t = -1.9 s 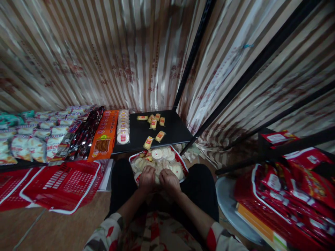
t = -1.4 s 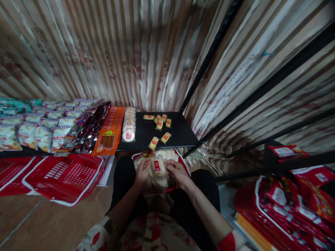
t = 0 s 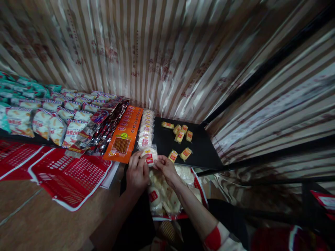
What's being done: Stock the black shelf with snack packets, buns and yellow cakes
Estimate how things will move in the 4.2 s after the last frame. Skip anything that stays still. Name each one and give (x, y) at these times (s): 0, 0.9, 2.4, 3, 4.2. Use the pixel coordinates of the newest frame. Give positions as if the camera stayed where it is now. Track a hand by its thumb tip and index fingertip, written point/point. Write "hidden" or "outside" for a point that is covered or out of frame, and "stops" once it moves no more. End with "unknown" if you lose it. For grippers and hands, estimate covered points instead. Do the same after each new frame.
wrapped white bun with red label: (149, 155) (146, 145) (147, 138) stops
left hand: (145, 162)/(148, 156) (147, 158)/(148, 151) (146, 147)/(148, 140) (160, 170)/(165, 167) (168, 186)/(168, 184)
right hand: (154, 160)/(155, 159) (150, 151)/(152, 145) (149, 117)/(148, 115) (188, 177)/(186, 173) (186, 184)/(184, 182)

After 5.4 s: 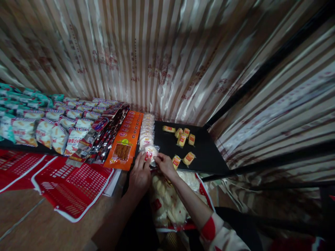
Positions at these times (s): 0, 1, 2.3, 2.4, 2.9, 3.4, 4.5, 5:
wrapped white bun with red label: (150, 154) (146, 148) (146, 149) (146, 149) (146, 149) (146, 149) hidden hidden
wrapped white bun with red label: hidden hidden (190, 213) (194, 211) (181, 207) (155, 180) (146, 152) (146, 149)
left hand: (148, 167)/(150, 158) (148, 162)/(147, 152) (183, 217)/(188, 212) (185, 216)/(186, 204) (179, 211)/(172, 186) (157, 183)/(151, 179) (147, 166)/(149, 157) (146, 163)/(148, 153)
right hand: (154, 156)/(152, 159) (153, 151)/(153, 148) (201, 208)/(198, 204) (203, 207)/(196, 203) (186, 198)/(177, 200) (165, 180)/(162, 179) (151, 154)/(151, 147) (151, 151)/(153, 142)

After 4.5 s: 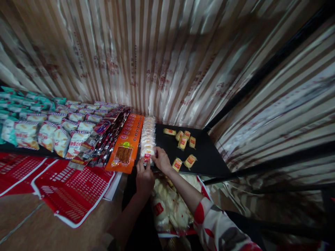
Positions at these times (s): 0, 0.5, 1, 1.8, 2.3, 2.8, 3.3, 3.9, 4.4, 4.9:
wrapped white bun with red label: hidden hidden hidden hidden (176, 213) (188, 204) (174, 190) (156, 176) (148, 157) (147, 154)
left hand: (148, 169)/(150, 160) (147, 165)/(149, 156) (151, 164)/(150, 155) (169, 210)/(170, 203) (169, 208)/(172, 204) (178, 203)/(177, 196) (168, 194)/(170, 187) (152, 176)/(155, 163) (144, 174)/(147, 164) (145, 169)/(147, 161)
right hand: (152, 156)/(153, 149) (152, 153)/(154, 144) (152, 153)/(154, 144) (180, 216)/(178, 208) (181, 221)/(177, 208) (195, 205)/(191, 202) (184, 193)/(185, 180) (160, 175)/(157, 171) (152, 161)/(152, 159) (152, 158)/(152, 156)

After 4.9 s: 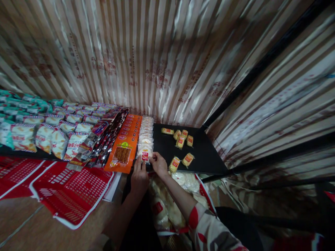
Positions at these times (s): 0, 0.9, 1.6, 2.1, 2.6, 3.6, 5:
wrapped white bun with red label: hidden hidden (168, 208) (175, 201) (168, 195) (146, 159) (146, 152)
left hand: (143, 169)/(145, 161) (145, 170)/(147, 162) (164, 208)/(168, 207) (169, 205)/(171, 190) (164, 194)/(164, 189) (147, 172)/(147, 162) (149, 165)/(147, 155)
right hand: (150, 158)/(150, 156) (157, 173)/(155, 166) (172, 219)/(169, 203) (187, 204)/(181, 203) (178, 193)/(175, 186) (149, 153)/(148, 153) (147, 127)/(146, 126)

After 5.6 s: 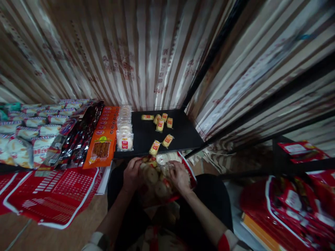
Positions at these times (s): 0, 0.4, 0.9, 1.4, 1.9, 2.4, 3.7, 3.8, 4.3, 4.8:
wrapped white bun with red label: hidden (171, 176) (177, 179) (162, 177) (149, 169) (130, 158) (127, 147) (127, 146) stops
left hand: (139, 167)/(143, 163) (162, 195)/(170, 192) (174, 198)/(173, 183) (159, 187)/(160, 177) (146, 185)/(144, 170) (126, 164)/(123, 160) (126, 151)/(121, 145) (126, 150)/(121, 144) (126, 147)/(121, 141) (126, 151)/(121, 143)
right hand: (171, 167)/(169, 162) (179, 185)/(180, 171) (186, 180)/(184, 168) (163, 179)/(165, 167) (153, 175)/(148, 166) (130, 161)/(131, 156) (118, 128)/(120, 122) (118, 126)/(121, 122) (119, 125)/(120, 122) (140, 140)/(136, 137)

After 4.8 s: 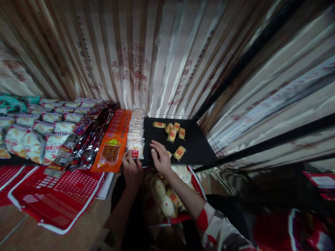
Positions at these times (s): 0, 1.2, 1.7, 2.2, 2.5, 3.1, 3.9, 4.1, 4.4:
wrapped white bun with red label: hidden (175, 179) (175, 179) (175, 179) (175, 179) (175, 179) (181, 187) (181, 200) (183, 207)
left hand: (137, 159)/(132, 150) (144, 183)/(148, 183) (151, 189)/(153, 187) (142, 207)/(142, 198) (142, 199)/(142, 190) unknown

